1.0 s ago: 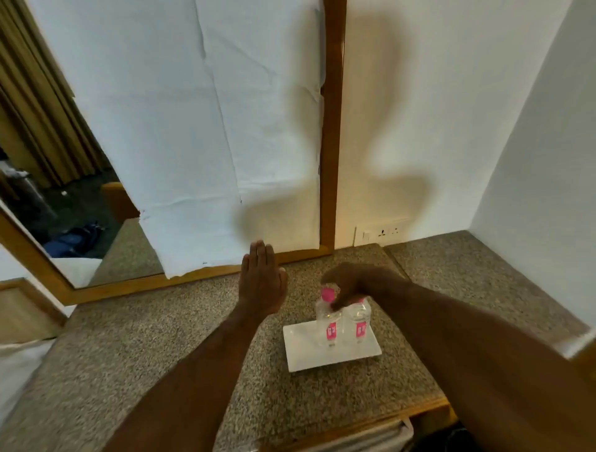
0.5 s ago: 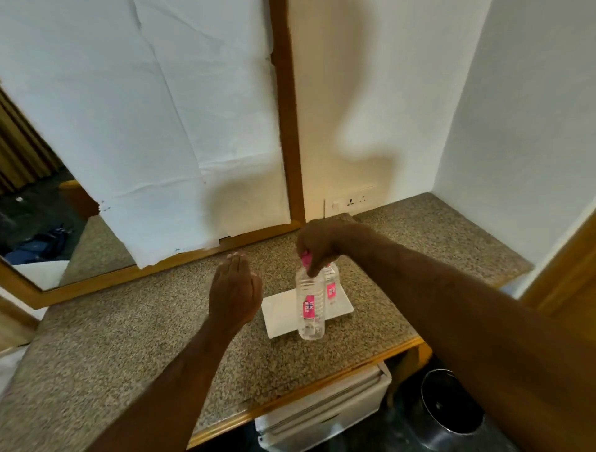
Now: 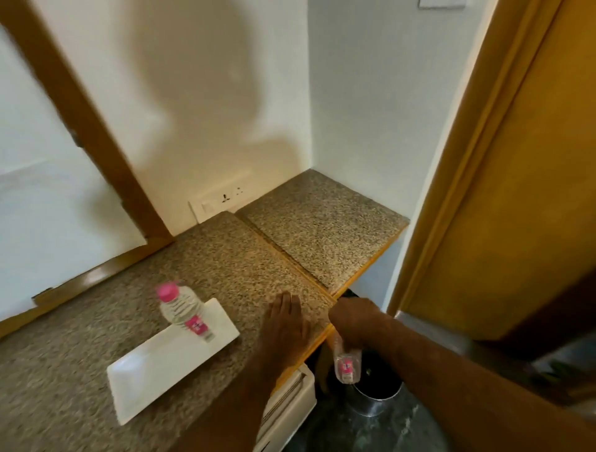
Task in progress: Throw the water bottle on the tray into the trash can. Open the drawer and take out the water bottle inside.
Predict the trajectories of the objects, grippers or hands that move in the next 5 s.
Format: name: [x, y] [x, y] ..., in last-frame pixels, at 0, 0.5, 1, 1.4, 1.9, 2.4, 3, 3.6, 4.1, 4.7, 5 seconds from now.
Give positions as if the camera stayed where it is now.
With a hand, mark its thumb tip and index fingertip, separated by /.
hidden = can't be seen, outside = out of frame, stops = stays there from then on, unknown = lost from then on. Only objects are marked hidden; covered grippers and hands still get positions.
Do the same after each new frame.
clear water bottle with pink cap: [346, 359] [361, 362] [380, 386] stops
white mini fridge door: [291, 413] [291, 413] [291, 413] [291, 413] outside outside outside outside [385, 417] stops
clear water bottle with pink cap: hidden hidden hidden hidden hidden hidden [293, 408] [293, 408] [293, 408] [321, 416] [316, 444]
clear water bottle with pink cap: hidden hidden hidden hidden hidden hidden [294, 420] [294, 420] [294, 420] [346, 425] [361, 428]
left hand: [305, 320]/[292, 299] [317, 305]/[302, 281] [312, 309]/[298, 292] outside/[237, 447] outside outside outside outside [332, 432]/[337, 410] [335, 435]/[335, 424] [333, 450]/[327, 436]
right hand: [347, 345]/[343, 326] [368, 359]/[368, 355] [350, 412]/[348, 407] outside/[281, 439] outside/[238, 451] outside outside outside [380, 447]/[389, 424] [352, 443]/[347, 425] outside/[376, 439]

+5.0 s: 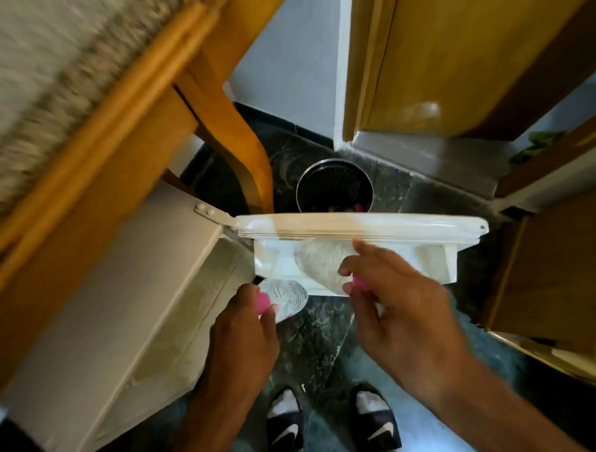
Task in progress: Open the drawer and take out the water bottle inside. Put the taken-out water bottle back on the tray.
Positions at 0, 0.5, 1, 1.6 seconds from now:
white mini fridge door: [359, 238] [354, 254] [301, 344] [187, 331]
clear water bottle with pink cap: [280, 299] [256, 306] [221, 363] [180, 342]
clear water bottle with pink cap: [333, 267] [343, 278] [352, 289] [285, 295]
left hand: [277, 307]/[265, 291] [239, 339]/[213, 331] [147, 445]/[128, 450] [73, 436]/[38, 432]
right hand: [353, 288]/[339, 267] [355, 210]/[318, 210] [316, 316]/[277, 290] [197, 341]/[191, 324]

